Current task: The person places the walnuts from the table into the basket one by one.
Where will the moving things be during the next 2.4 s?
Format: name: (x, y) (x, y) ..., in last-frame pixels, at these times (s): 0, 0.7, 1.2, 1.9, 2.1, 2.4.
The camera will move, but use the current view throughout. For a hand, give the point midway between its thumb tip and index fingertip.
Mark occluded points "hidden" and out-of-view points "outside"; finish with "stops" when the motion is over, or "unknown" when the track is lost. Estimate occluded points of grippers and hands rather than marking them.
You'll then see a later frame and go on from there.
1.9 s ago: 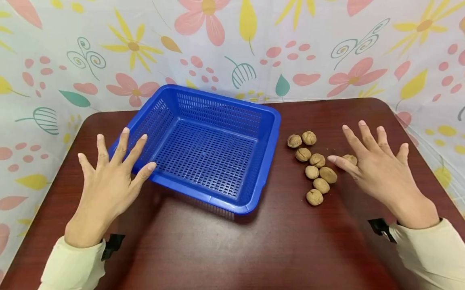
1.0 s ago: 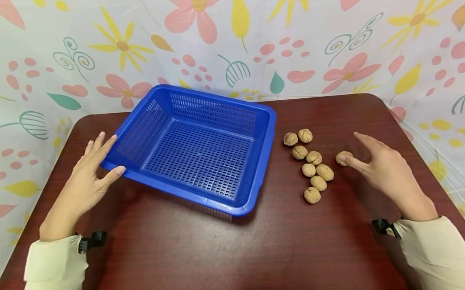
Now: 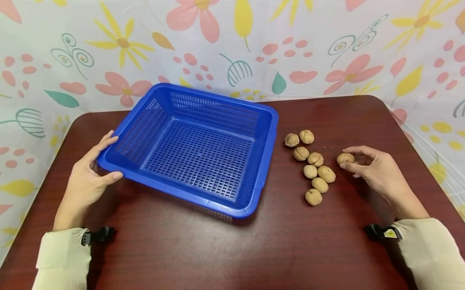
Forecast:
walnut: (345, 160) (346, 156) (315, 132) (207, 123) (181, 125) (159, 132)
right hand: (349, 159) (350, 155) (320, 133) (211, 126) (186, 126) (165, 133)

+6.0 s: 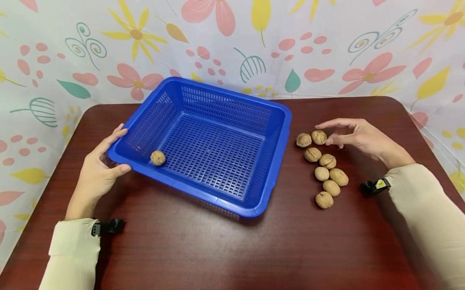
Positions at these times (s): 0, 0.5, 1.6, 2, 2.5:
walnut: (319, 137) (319, 137) (324, 121) (297, 111) (226, 107)
right hand: (331, 134) (326, 137) (333, 121) (305, 110) (232, 108)

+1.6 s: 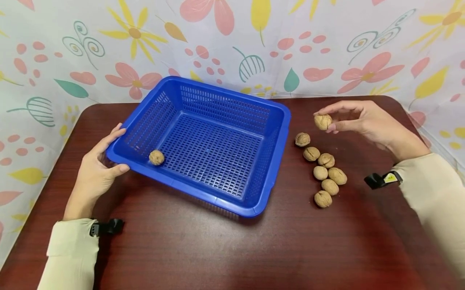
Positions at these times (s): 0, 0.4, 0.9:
walnut: (323, 121) (296, 110) (225, 107)
right hand: (332, 121) (304, 109) (232, 107)

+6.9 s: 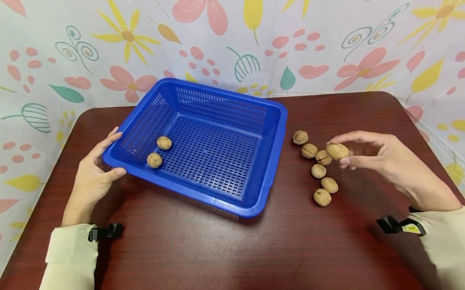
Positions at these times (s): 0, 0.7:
walnut: (337, 151) (258, 103)
right hand: (344, 151) (263, 103)

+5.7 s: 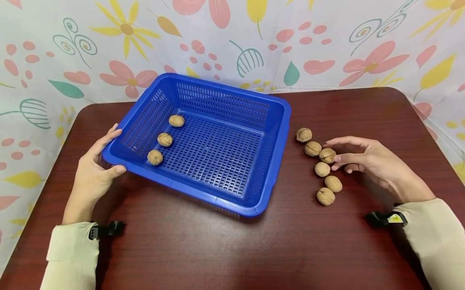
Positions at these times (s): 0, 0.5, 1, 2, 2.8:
walnut: (328, 155) (327, 156) (330, 155) (309, 122) (203, 110)
right hand: (338, 152) (334, 155) (336, 154) (316, 120) (207, 108)

